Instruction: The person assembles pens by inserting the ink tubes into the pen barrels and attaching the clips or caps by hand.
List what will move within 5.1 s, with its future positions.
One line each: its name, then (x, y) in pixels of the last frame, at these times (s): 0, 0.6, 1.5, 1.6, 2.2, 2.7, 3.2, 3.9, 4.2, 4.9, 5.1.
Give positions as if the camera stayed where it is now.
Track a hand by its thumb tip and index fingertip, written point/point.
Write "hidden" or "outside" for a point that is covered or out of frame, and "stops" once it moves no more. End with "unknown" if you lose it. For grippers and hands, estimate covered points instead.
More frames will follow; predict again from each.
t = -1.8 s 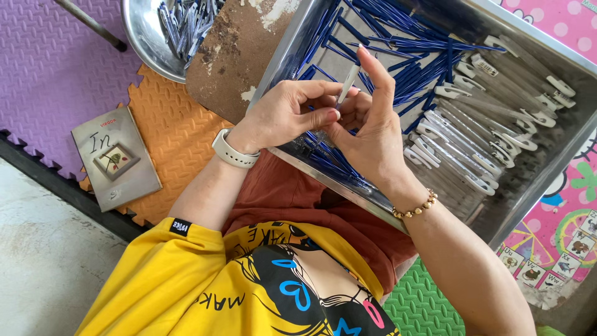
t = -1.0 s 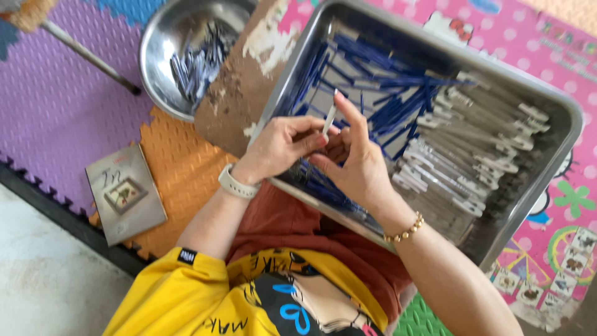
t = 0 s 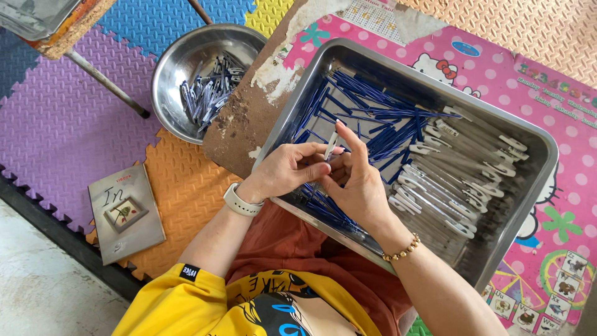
translucent pen with white clip and blue refill: (326, 160) (327, 160) (325, 161) (324, 161) (324, 163) (324, 161) (325, 164) (327, 157) (311, 177) (369, 171) (386, 184)
left hand: (329, 167)/(338, 151) (330, 166)/(341, 151) (327, 162)/(337, 150) (328, 162)/(338, 150) (327, 165)/(339, 148) (327, 165)/(337, 151) (329, 169)/(340, 149) (330, 164)/(337, 154) (308, 185)/(316, 176) (335, 199)/(343, 188) (349, 188)/(357, 178)
right hand: (321, 178)/(346, 123) (321, 179)/(351, 121) (317, 180)/(344, 122) (317, 180)/(347, 122) (319, 178)/(344, 124) (317, 180)/(345, 124) (319, 177)/(341, 126) (327, 175)/(353, 123) (318, 180)/(327, 152) (374, 168)/(372, 141) (397, 167)/(399, 142)

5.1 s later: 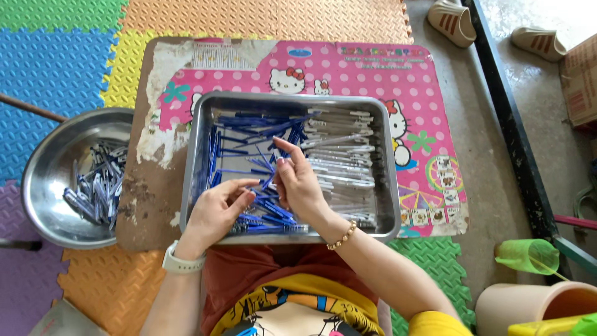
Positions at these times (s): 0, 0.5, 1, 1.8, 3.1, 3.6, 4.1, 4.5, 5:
translucent pen with white clip and blue refill: (283, 177) (297, 188) (299, 196) (300, 198) (268, 199) (232, 203) (237, 212) stops
left hand: (255, 195)/(260, 184) (281, 229)/(276, 212) (267, 238)/(272, 228) (281, 209)/(290, 204) (265, 191)/(275, 189) (221, 183)/(219, 161) (229, 186)/(234, 169) (230, 186)/(238, 173) (237, 186)/(240, 168)
right hand: (282, 161)/(276, 142) (296, 161)/(293, 154) (294, 180)/(296, 161) (297, 178)/(300, 157) (269, 205)/(265, 173) (262, 210)/(254, 193) (263, 211)/(254, 200) stops

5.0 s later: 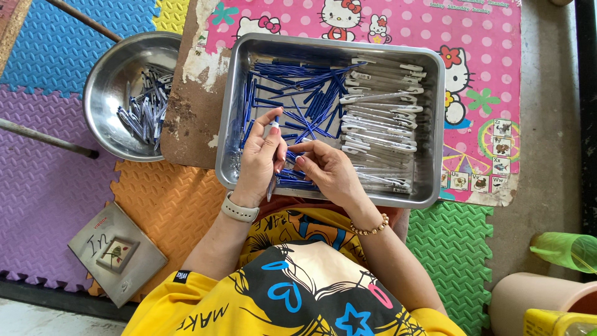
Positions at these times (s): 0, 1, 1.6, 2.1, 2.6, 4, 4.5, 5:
translucent pen with white clip and blue refill: (274, 161) (276, 159) (277, 157) (275, 158) (276, 156) (273, 148) (272, 146) (206, 115)
left hand: (275, 129)/(279, 111) (280, 132)/(286, 110) (280, 133)/(283, 108) (274, 131)/(283, 114) (275, 130)/(281, 109) (272, 129)/(273, 106) (270, 129)/(270, 105) (204, 107)/(185, 78)
right hand: (300, 158)/(291, 148) (300, 159)/(294, 147) (300, 160)/(293, 149) (300, 159)/(293, 150) (300, 160)/(294, 149) (297, 160)/(290, 150) (321, 151)/(315, 139) (345, 107)/(345, 101)

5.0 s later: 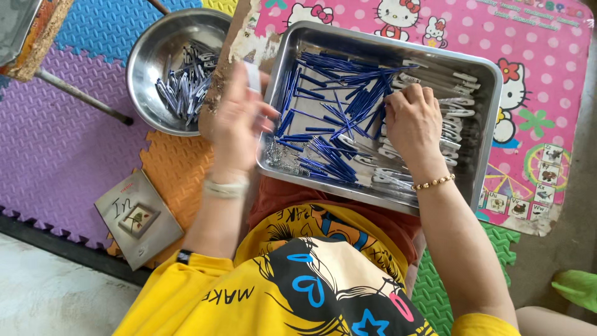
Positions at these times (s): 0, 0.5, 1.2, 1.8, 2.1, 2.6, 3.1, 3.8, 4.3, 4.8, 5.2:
translucent pen barrel with white clip: hidden hidden hidden (421, 115) (421, 115) (416, 118) (401, 127) (398, 130) (404, 126) stops
left hand: (253, 90)/(239, 58) (156, 49)/(141, 35) (344, 110)/(347, 109) (329, 134)/(328, 132) (309, 157)/(307, 152) (329, 136)/(321, 138) (336, 123)/(351, 119) (361, 114)/(380, 102) (351, 121)/(356, 112) (362, 95)/(364, 89) (335, 72)/(326, 62)
right hand: (388, 109)/(389, 103) (391, 110)/(394, 102) (387, 105)/(386, 94) (389, 112)/(387, 97) (389, 113)/(387, 99) (385, 113)/(383, 100) (373, 118)/(371, 107) (369, 120)/(367, 109) (375, 113)/(375, 102) stops

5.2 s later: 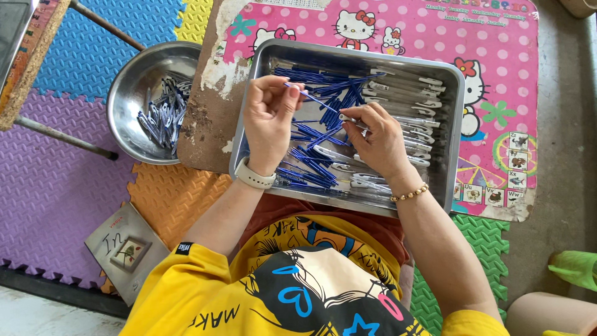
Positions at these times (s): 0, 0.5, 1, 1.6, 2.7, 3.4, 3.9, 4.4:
translucent pen barrel with white clip: (373, 131) (373, 132) (370, 131) (365, 132) (344, 132) (336, 135) stops
thin blue ink tube: (315, 99) (331, 109) hidden hidden hidden hidden hidden hidden
short blue pen plunger: hidden hidden hidden (320, 121) (305, 108) (307, 111) hidden hidden
left hand: (295, 89)/(286, 81) (310, 97)/(310, 93) (296, 142)/(293, 136) (315, 125)/(320, 119) (304, 107)/(298, 95) (301, 103)/(300, 100) (308, 107)/(306, 107) (312, 110)/(309, 113)
right hand: (343, 121)/(342, 113) (343, 122)/(341, 112) (342, 123)/(341, 113) (341, 128)/(338, 118) (338, 132)/(334, 120) (335, 140)/(331, 131) stops

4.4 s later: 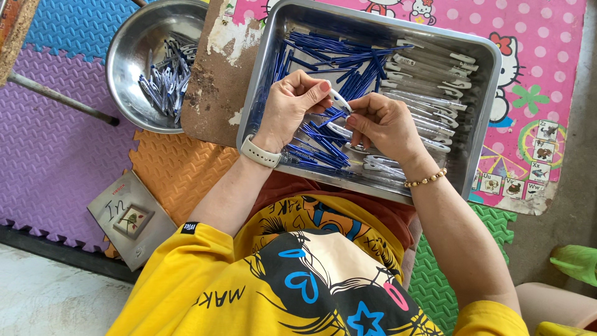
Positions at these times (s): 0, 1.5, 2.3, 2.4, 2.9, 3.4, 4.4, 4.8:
translucent pen barrel with white clip: (353, 113) (351, 112) (350, 113) (350, 113) (350, 119) (346, 118) (359, 102) (358, 103)
left hand: (329, 83)/(326, 86) (328, 82)/(327, 88) (324, 82)/(322, 89) (325, 83)/(323, 90) (327, 86)/(322, 97) (324, 79)/(332, 85) (346, 120)/(352, 109) (344, 118)/(349, 111)
right hand: (349, 120)/(348, 107) (346, 120)/(343, 109) (343, 119)/(343, 115) (344, 120)/(343, 116) (343, 122)/(343, 118) (345, 121)/(339, 107) (397, 78)/(395, 84) (396, 79)/(389, 80)

